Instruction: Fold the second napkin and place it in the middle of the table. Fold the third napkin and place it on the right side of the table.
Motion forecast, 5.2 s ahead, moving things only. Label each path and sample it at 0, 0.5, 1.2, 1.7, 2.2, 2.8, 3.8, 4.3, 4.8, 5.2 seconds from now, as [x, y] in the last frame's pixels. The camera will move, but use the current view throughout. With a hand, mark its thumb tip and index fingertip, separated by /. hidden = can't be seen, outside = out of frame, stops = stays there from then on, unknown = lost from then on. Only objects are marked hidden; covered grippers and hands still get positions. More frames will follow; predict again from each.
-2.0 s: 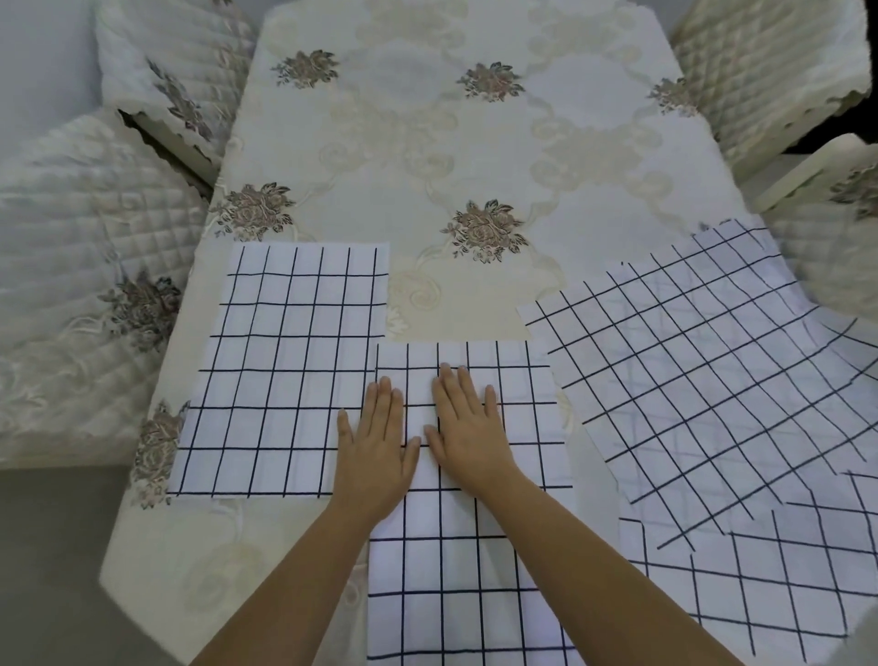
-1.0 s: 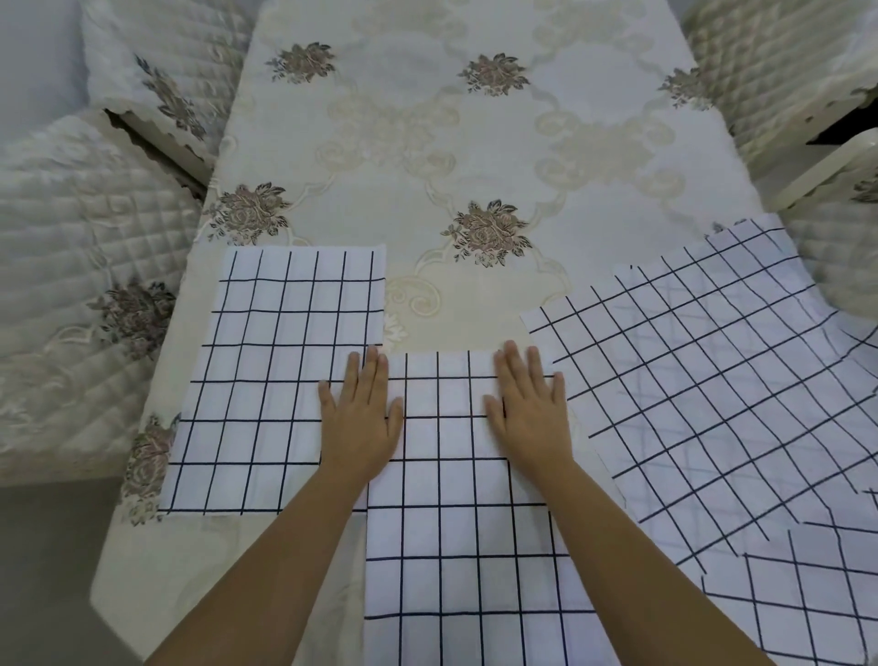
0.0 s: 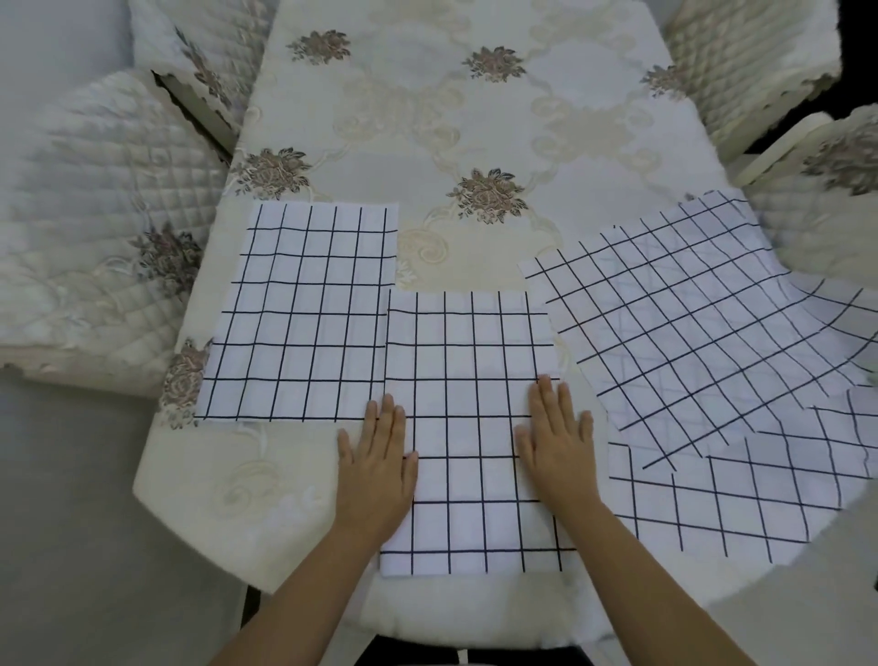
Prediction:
white napkin with black grid: [679, 323] [679, 323] [679, 323] [679, 323] [696, 318] [704, 312] [576, 383] [572, 381] [569, 383] [577, 377]
left hand: [406, 440]/[391, 404] [438, 493]/[433, 441] [436, 529]/[439, 486] [634, 433]/[622, 408] [646, 429]/[630, 408] [643, 403]/[629, 411] [427, 429]/[433, 452] [435, 473]/[430, 489] [451, 466]/[435, 454] [460, 463]/[468, 455]
right hand: [519, 421]/[535, 386] [464, 494]/[474, 443] [519, 479]/[504, 461] [671, 457]/[661, 435] [707, 480]/[690, 445] [693, 417]/[703, 404] [667, 426]/[661, 423] [735, 430]/[791, 416] [726, 408]/[740, 412] [753, 361]/[738, 361]

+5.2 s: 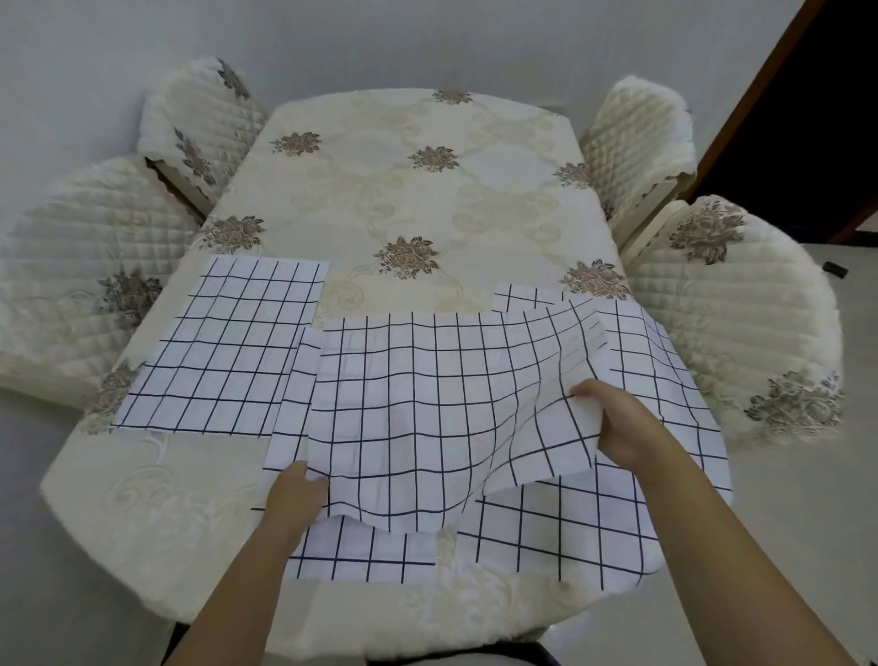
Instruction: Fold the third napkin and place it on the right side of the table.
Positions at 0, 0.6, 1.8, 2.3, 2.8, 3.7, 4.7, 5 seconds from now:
white napkin with black grid: [456, 409] [445, 364] [409, 433] [395, 416] [382, 400] [424, 361] [418, 267] [422, 350]
left hand: [324, 474]/[332, 468] [437, 431]/[442, 403] [433, 565]/[444, 533] unknown
right hand: [566, 389]/[558, 390] [526, 326]/[506, 315] [399, 365]/[406, 367] unknown

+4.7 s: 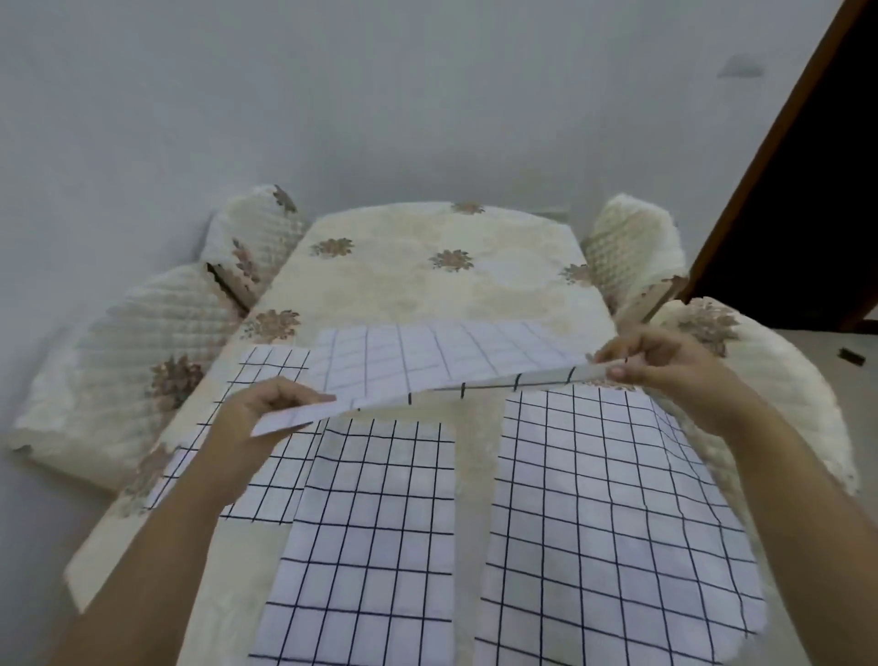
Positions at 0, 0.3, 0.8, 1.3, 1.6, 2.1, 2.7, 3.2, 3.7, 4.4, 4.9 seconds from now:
white napkin with black grid: [439, 364] [440, 439] [432, 525] [417, 518] [429, 526] [442, 527] [440, 550] [444, 571] stops
left hand: [305, 413]/[324, 408] [342, 533]/[320, 541] [338, 593]/[338, 565] [287, 521]/[291, 511] [268, 519]/[298, 531] [325, 577]/[332, 581] [303, 583]/[290, 606] [316, 606]/[300, 614] [313, 612]/[301, 600] [318, 600]/[299, 593] [441, 613]/[431, 576]
right hand: [601, 378]/[614, 367] [582, 503]/[606, 501] [597, 531]/[571, 533] [551, 529]/[546, 540] [556, 522]/[573, 548] [560, 519]/[559, 522] [560, 558]/[587, 568] [564, 562]/[578, 577] stops

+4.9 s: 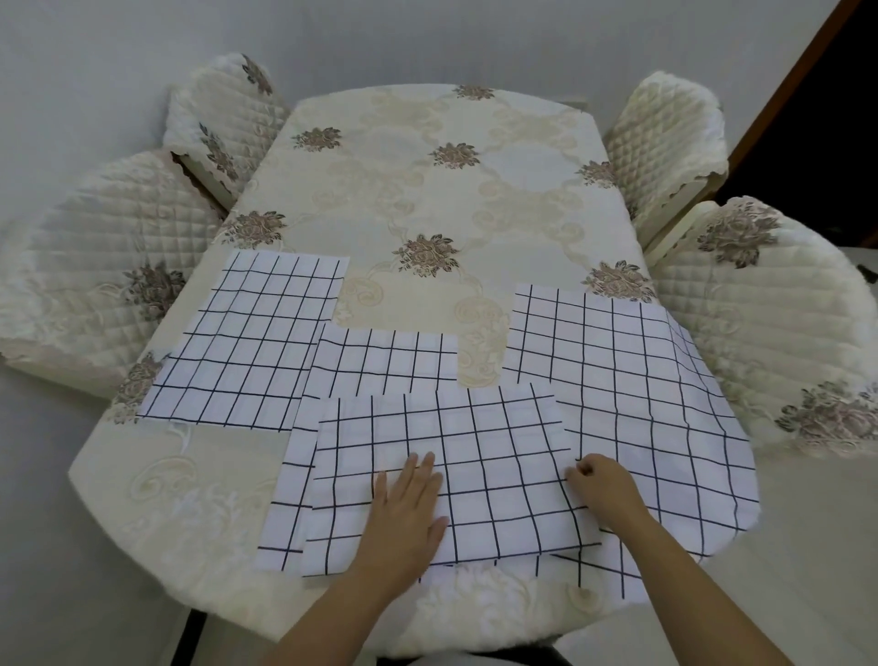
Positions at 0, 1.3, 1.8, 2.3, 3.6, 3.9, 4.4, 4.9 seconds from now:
white napkin with black grid: [447, 475] [445, 477] [445, 477] [445, 477] [445, 465] [396, 401] [456, 416] [460, 471]
left hand: [443, 512]/[433, 480] [452, 539]/[435, 478] [406, 521]/[401, 485] [355, 536]/[343, 517] [316, 477]/[319, 491] [261, 430]/[301, 431] [356, 423]/[386, 432] [388, 474]/[375, 483]
right hand: [570, 468]/[580, 484] [483, 490]/[482, 464] [481, 508]/[479, 463] [489, 534]/[494, 494] [445, 566]/[441, 553] [447, 412]/[452, 433] [531, 376]/[521, 374] [532, 456]/[541, 460]

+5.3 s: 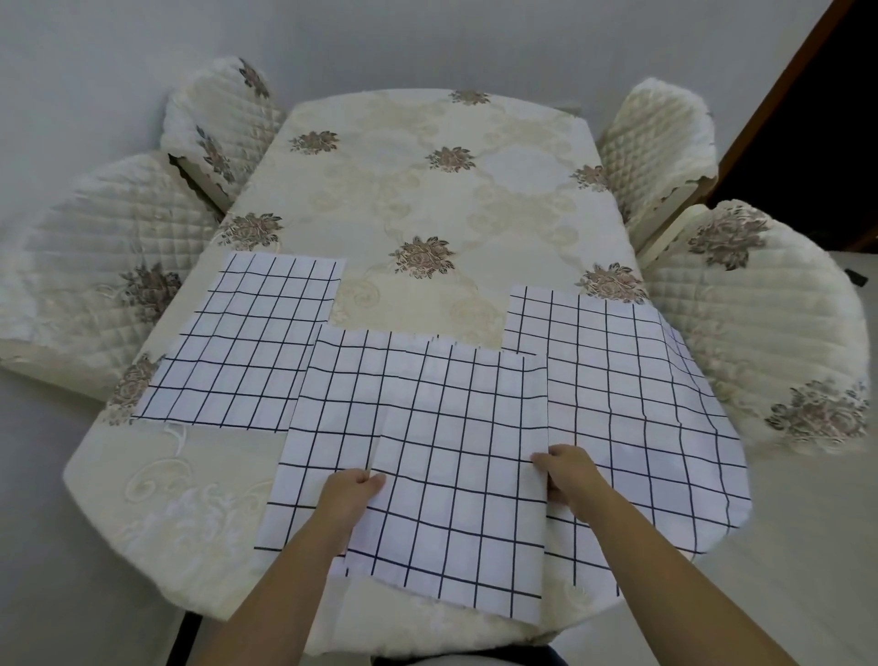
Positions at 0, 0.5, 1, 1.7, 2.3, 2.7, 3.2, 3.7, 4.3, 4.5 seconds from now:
white napkin with black grid: [456, 471] [456, 470] [459, 466] [507, 415] [478, 359] [468, 435] [546, 419] outside outside outside
left hand: [383, 473]/[384, 479] [381, 469]/[368, 484] [382, 466]/[375, 486] [403, 449]/[398, 442] [438, 417]/[456, 425] [402, 477]/[420, 481] [461, 393]/[473, 391] [847, 278]/[875, 281] outside outside
right hand: [532, 459]/[538, 463] [533, 460]/[543, 477] [530, 455]/[536, 467] [556, 357]/[565, 378] [459, 455]/[460, 440] [538, 551]/[515, 505] [720, 473]/[684, 437] outside outside outside

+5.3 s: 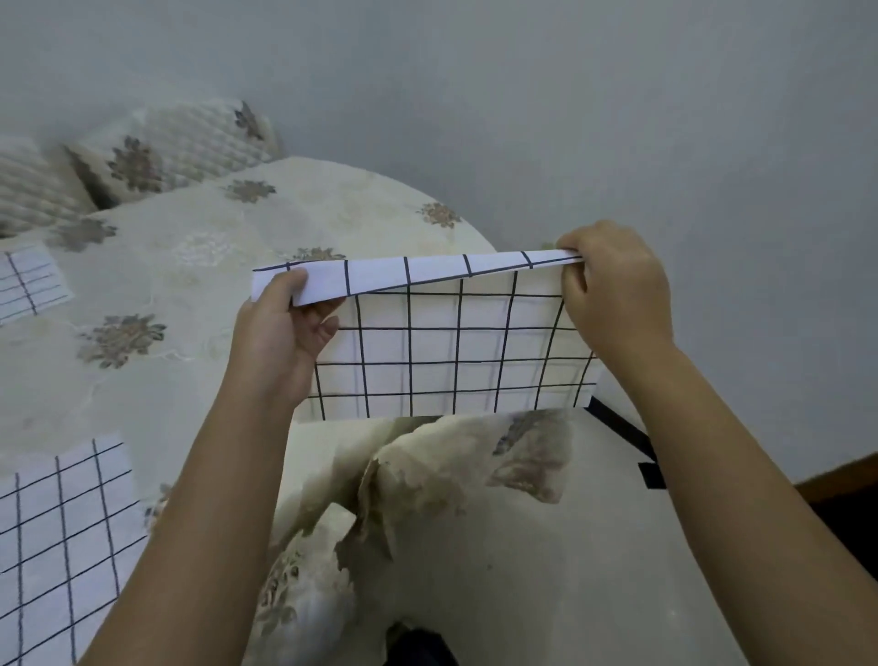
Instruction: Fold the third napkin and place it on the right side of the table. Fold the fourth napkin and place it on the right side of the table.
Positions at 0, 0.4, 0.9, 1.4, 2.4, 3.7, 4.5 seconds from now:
white napkin with black grid: [439, 330] [388, 254] [336, 180] [375, 286] [382, 299] [384, 282] [360, 295]
left hand: [299, 271]/[307, 272] [280, 220]/[286, 213] [265, 190]/[270, 184] [341, 346]/[344, 341] [370, 317]/[354, 303] [339, 357]/[319, 342] [94, 426]/[119, 414]
right hand: [583, 262]/[565, 253] [464, 180]/[452, 177] [411, 147]/[396, 140] [449, 296]/[435, 294] [375, 321]/[366, 319] [460, 275]/[458, 271] [247, 376]/[229, 382]

